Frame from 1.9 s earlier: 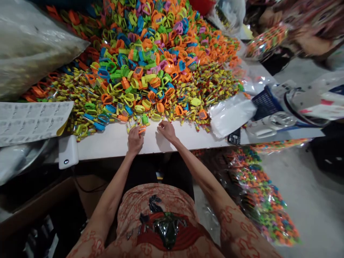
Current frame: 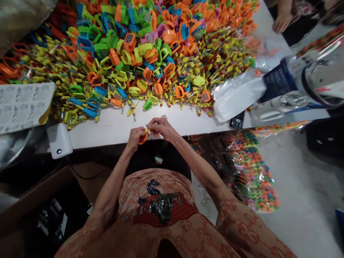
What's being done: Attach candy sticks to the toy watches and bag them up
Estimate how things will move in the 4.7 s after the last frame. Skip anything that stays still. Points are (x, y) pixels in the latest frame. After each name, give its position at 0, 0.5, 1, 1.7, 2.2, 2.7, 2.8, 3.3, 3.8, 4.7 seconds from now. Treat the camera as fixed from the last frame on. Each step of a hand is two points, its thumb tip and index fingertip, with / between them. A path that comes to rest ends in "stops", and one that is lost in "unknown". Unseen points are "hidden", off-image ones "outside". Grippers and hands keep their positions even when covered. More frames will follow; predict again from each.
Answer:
orange toy watch: (143, 139) (119, 139) (73, 134) (93, 124) stops
yellow candy stick: (147, 130) (135, 135) hidden hidden (114, 123) stops
orange toy watch: (116, 102) (116, 102) (116, 102) (116, 102) (110, 102) (129, 109) (123, 108) (97, 114) stops
yellow candy stick: hidden hidden (126, 121) (144, 118) (156, 116) (142, 110) (144, 111) (153, 119) (147, 120) (147, 129)
yellow toy watch: hidden hidden hidden hidden hidden hidden hidden hidden (139, 123) (142, 133)
left hand: (144, 135)/(146, 137) (140, 135)/(137, 140) (98, 121)/(98, 121) (116, 108)/(115, 101) (110, 104)/(109, 104) (128, 111)/(127, 110) (122, 111)/(122, 110) (121, 104)/(120, 104) (140, 119)/(140, 122) (148, 127)/(144, 131)
right hand: (144, 126)/(150, 128) (132, 132)/(140, 133) (125, 125)/(124, 124) unknown

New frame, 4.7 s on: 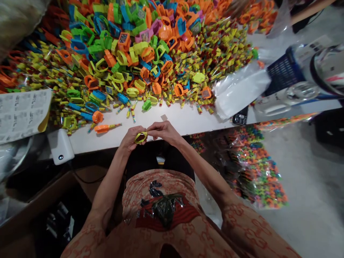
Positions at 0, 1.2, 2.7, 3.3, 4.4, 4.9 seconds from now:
yellow candy stick: (146, 132) hidden (107, 115) (107, 115) hidden hidden
yellow toy watch: (140, 138) (99, 123) stops
green toy watch: (146, 105) (145, 105) (131, 129) (133, 131) hidden hidden
blue toy watch: (123, 99) (123, 99) (123, 99) (123, 99) (123, 99) (127, 109)
left hand: (147, 130)/(144, 133) (128, 111)/(125, 107) (138, 128)/(135, 122) (139, 130)/(138, 126) (114, 108)/(117, 102) (126, 108)/(124, 108)
right hand: (145, 133)/(146, 133) (149, 106)/(148, 102) (134, 121)/(139, 127) (135, 121)/(144, 130) (129, 112)/(126, 114) (142, 103)/(145, 105)

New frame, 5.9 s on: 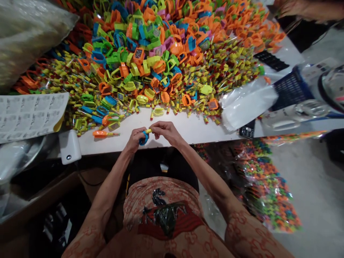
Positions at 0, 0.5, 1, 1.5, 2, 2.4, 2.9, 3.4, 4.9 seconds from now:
blue toy watch: (144, 138) (143, 141) (138, 142) (116, 129) stops
yellow candy stick: (148, 131) (149, 136) (143, 137) (133, 130) (124, 122) stops
yellow toy watch: hidden hidden hidden hidden (146, 125) (148, 128) (143, 137) (143, 138) hidden
yellow candy stick: hidden hidden hidden hidden (153, 118) (155, 125) (153, 127) (153, 130) hidden
left hand: (145, 137)/(146, 139) (145, 140)/(146, 141) (146, 138)/(140, 143) (134, 109)/(136, 108) (148, 127)/(146, 124) (149, 127)/(148, 124) (146, 136)/(147, 137) (146, 137)/(146, 140) (131, 110)/(130, 101)
right hand: (150, 128)/(150, 130) (151, 133)/(149, 133) (144, 135)/(144, 135) (152, 117)/(150, 112) (150, 122)/(153, 121) (152, 128)/(156, 128) (147, 129)/(152, 126) (150, 134)/(151, 130) (150, 118)/(146, 120)

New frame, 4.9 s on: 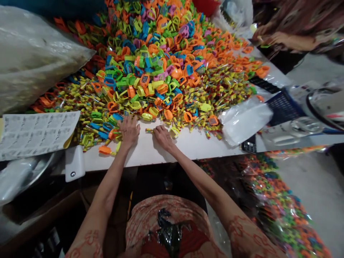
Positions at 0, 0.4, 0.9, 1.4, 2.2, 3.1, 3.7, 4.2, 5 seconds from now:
yellow toy watch: hidden hidden hidden hidden (155, 156) (146, 153) (154, 154) (147, 148) (155, 139)
yellow candy stick: (150, 130) (153, 132) (158, 135) (164, 139) (164, 146) (162, 145) (162, 154) hidden hidden

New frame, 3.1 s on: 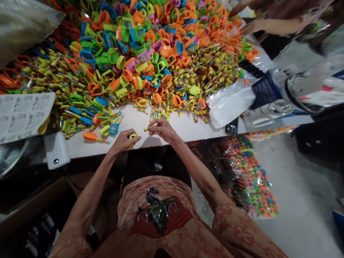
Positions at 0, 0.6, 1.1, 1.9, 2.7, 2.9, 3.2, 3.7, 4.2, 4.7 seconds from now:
yellow toy watch: (132, 138) (140, 139) (134, 134) (141, 124) (139, 130) (141, 131) (142, 133) (140, 139) (128, 127) (118, 116)
yellow candy stick: (147, 129) (147, 138) hidden hidden hidden hidden hidden hidden hidden hidden
yellow candy stick: hidden hidden hidden (159, 116) (147, 124) (148, 126) (147, 128) (148, 138) hidden hidden
yellow candy stick: hidden hidden hidden hidden hidden hidden hidden hidden (146, 120) (157, 117)
left hand: (142, 138)/(137, 141) (150, 143)/(143, 142) (138, 133)/(133, 137) (149, 127)/(145, 123) (147, 130)/(142, 125) (148, 131)/(145, 127) (150, 133)/(146, 128) (150, 142)/(146, 141) (134, 111)/(133, 107) (143, 108)/(141, 108)
right hand: (146, 130)/(149, 128) (146, 135)/(146, 133) (148, 127)/(149, 125) (156, 120)/(155, 116) (147, 125)/(148, 123) (147, 126)/(148, 125) (147, 127)/(148, 128) (148, 138)/(149, 139) (150, 118)/(149, 117) (154, 113)/(159, 114)

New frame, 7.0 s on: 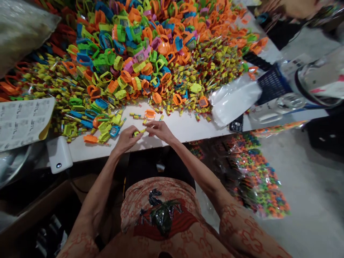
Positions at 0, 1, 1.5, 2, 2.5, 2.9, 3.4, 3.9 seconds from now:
yellow toy watch: (137, 133) (106, 128) stops
orange toy watch: (150, 114) (130, 122) (132, 128) (135, 132) (138, 138) (133, 131) (128, 123) (123, 115)
yellow candy stick: hidden (142, 119) (140, 123) (144, 129) (144, 134) hidden hidden hidden
yellow toy watch: hidden (126, 107) (126, 107) (126, 107) (126, 107) (126, 107) (130, 99) (148, 126)
yellow candy stick: hidden hidden hidden hidden hidden (134, 116) (145, 112) (156, 113)
left hand: (141, 132)/(137, 135) (135, 122)/(131, 123) (141, 127)/(134, 129) (144, 131)/(140, 130) (144, 138)/(143, 136) (124, 125)/(122, 122) (131, 104)/(130, 105) (151, 128)/(146, 127)
right hand: (146, 128)/(144, 126) (146, 119)/(143, 120) (140, 123)/(140, 124) (142, 126)/(142, 130) (143, 133)/(145, 137) (137, 118)/(138, 120) (143, 115)/(145, 116) (151, 114)/(152, 121)

